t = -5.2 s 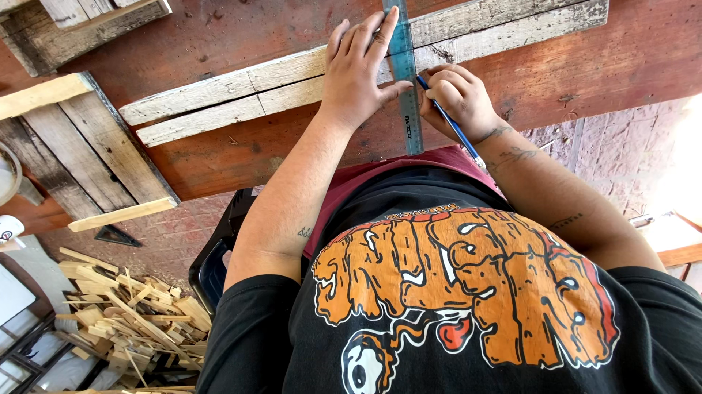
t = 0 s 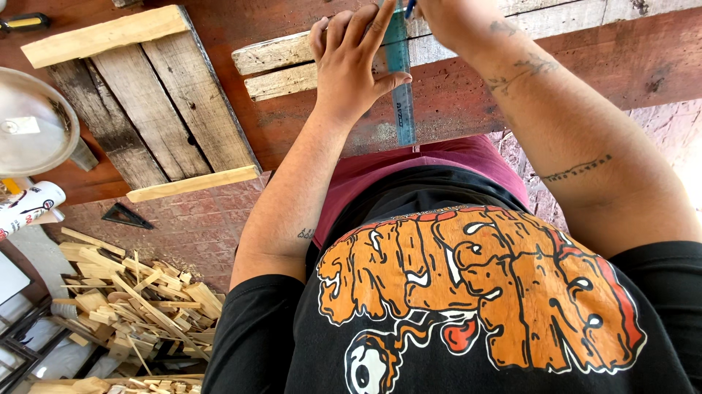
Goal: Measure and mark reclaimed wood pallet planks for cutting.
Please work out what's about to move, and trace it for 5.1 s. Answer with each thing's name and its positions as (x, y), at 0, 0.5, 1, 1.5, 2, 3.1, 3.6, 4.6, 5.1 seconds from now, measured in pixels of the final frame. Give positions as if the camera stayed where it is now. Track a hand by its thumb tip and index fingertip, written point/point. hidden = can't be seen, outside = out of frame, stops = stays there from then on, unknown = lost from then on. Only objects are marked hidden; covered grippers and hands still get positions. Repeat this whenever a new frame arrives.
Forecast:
translucent blue ruler: (398, 53) (398, 55) (402, 51) (404, 48) (403, 49) (391, 41) (331, 0) (375, 81) (365, 81)
blue pencil with eraser: hidden hidden hidden (450, 114) (453, 114) (504, 53) (503, 12) (506, 2) (511, 6)
weathered white plank with knots: (524, 3) (524, 3) (524, 3) (524, 3) (524, 3) (524, 3) outside outside outside
left hand: (420, 81)/(388, 4) (421, 82)/(390, 6) (424, 80)/(392, 2) (419, 76)/outside (416, 75)/(396, 2) (406, 64)/outside (332, 18)/outside (384, 83)/(375, 57) (374, 82)/(365, 58)

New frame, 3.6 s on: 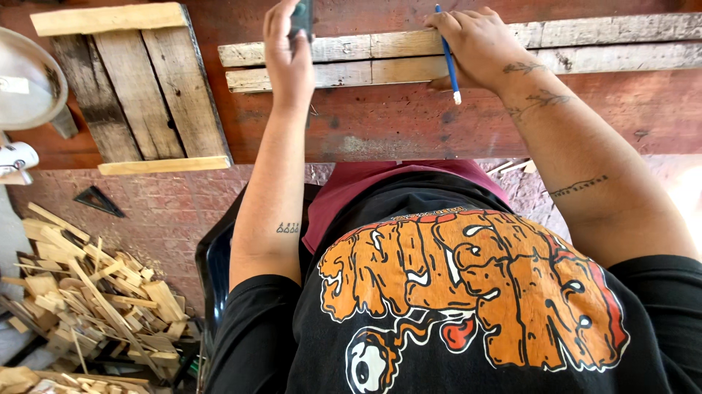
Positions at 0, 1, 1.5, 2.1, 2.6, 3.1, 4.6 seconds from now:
translucent blue ruler: (302, 20) (335, 94) (325, 92) (311, 91) (319, 88) (318, 94) (308, 92)
blue pencil with eraser: (448, 55) (451, 47) (453, 50) (469, 33) (475, 30) (524, 36) (559, 82)
weathered white plank with knots: (507, 36) (506, 27) (507, 31) (503, 5) outside (485, 19) (485, 19)
weathered white plank: (509, 65) (509, 65) (509, 65) (509, 65) (509, 65) (509, 65) (475, 73)
left hand: (304, 35)/outside (344, 98)/(337, 73) (334, 95)/(325, 72) (319, 96)/(309, 82) (325, 94)/(317, 78) (339, 100)/(320, 67) (326, 92)/(314, 67)
right hand: (429, 96)/(430, 19) (425, 49)/(434, 19) (423, 52)/(433, 23) (454, 36)/(456, 1) (445, 26)/outside (478, 48)/(488, 10) (522, 88)/(549, 51)

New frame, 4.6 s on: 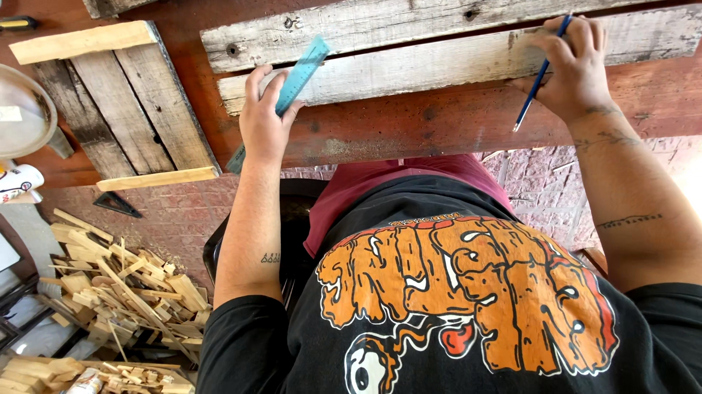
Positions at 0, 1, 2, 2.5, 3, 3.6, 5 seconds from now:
translucent blue ruler: (282, 101) (287, 96) (283, 97) (283, 98) (314, 88) (332, 67) (345, 63)
blue pencil with eraser: (543, 71) (547, 67) (547, 65) (548, 66) (493, 83) (390, 66) (390, 84)
left hand: (301, 98)/(285, 75) (303, 94)/(288, 70) (299, 96)/(285, 64) (298, 95)/(284, 64) (324, 64)/(290, 45) (317, 117)/(304, 18) (366, 103)/(339, 26)
right hand: (505, 79)/(530, 37) (508, 76)/(540, 31) (516, 82)/(550, 1) (507, 79)/(544, 11) (460, 77)/(471, 52) (380, 112)/(383, 41) (362, 64)/(367, 66)

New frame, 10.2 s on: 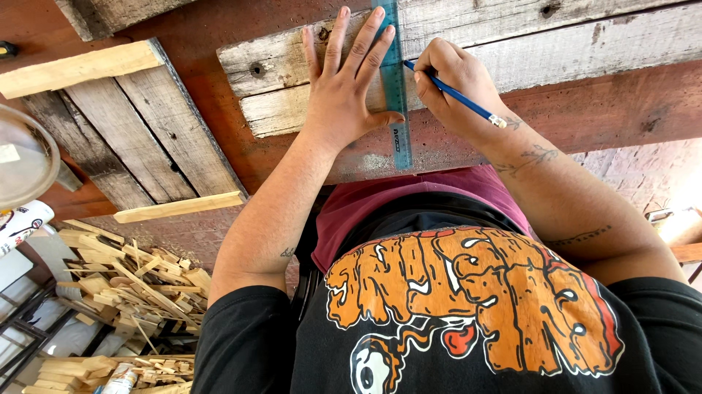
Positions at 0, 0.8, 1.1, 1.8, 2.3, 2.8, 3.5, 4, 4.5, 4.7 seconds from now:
translucent blue ruler: (393, 74) (393, 76) (392, 75) (392, 72) (467, 59) (584, 34) (592, 26) (588, 28) (591, 27) (603, 22)
blue pencil with eraser: (454, 93) (434, 53) (431, 64) (458, 159) (559, 152) (700, 111) (681, 59) (698, 6) (695, 1) outside
weathered white plank: (506, 65) (506, 65) (506, 65) (506, 65) (506, 65) (506, 65) (506, 65) (525, 61) (541, 57) (553, 53)
left hand: (415, 122)/(391, 31) (415, 123)/(390, 31) (411, 125)/(390, 29) (408, 122)/(391, 27) (469, 109)/(478, 8) (576, 84)/outside (586, 84)/outside (573, 90)/outside (578, 89)/outside (614, 80)/outside
right hand: (421, 73)/(425, 76) (409, 23)/(416, 33) (411, 30)/(416, 42) (430, 143)/(431, 141) (526, 131)/(522, 121) (655, 81)/(653, 77) (660, 34)/(660, 29) (635, 80)/outside (639, 66)/outside outside

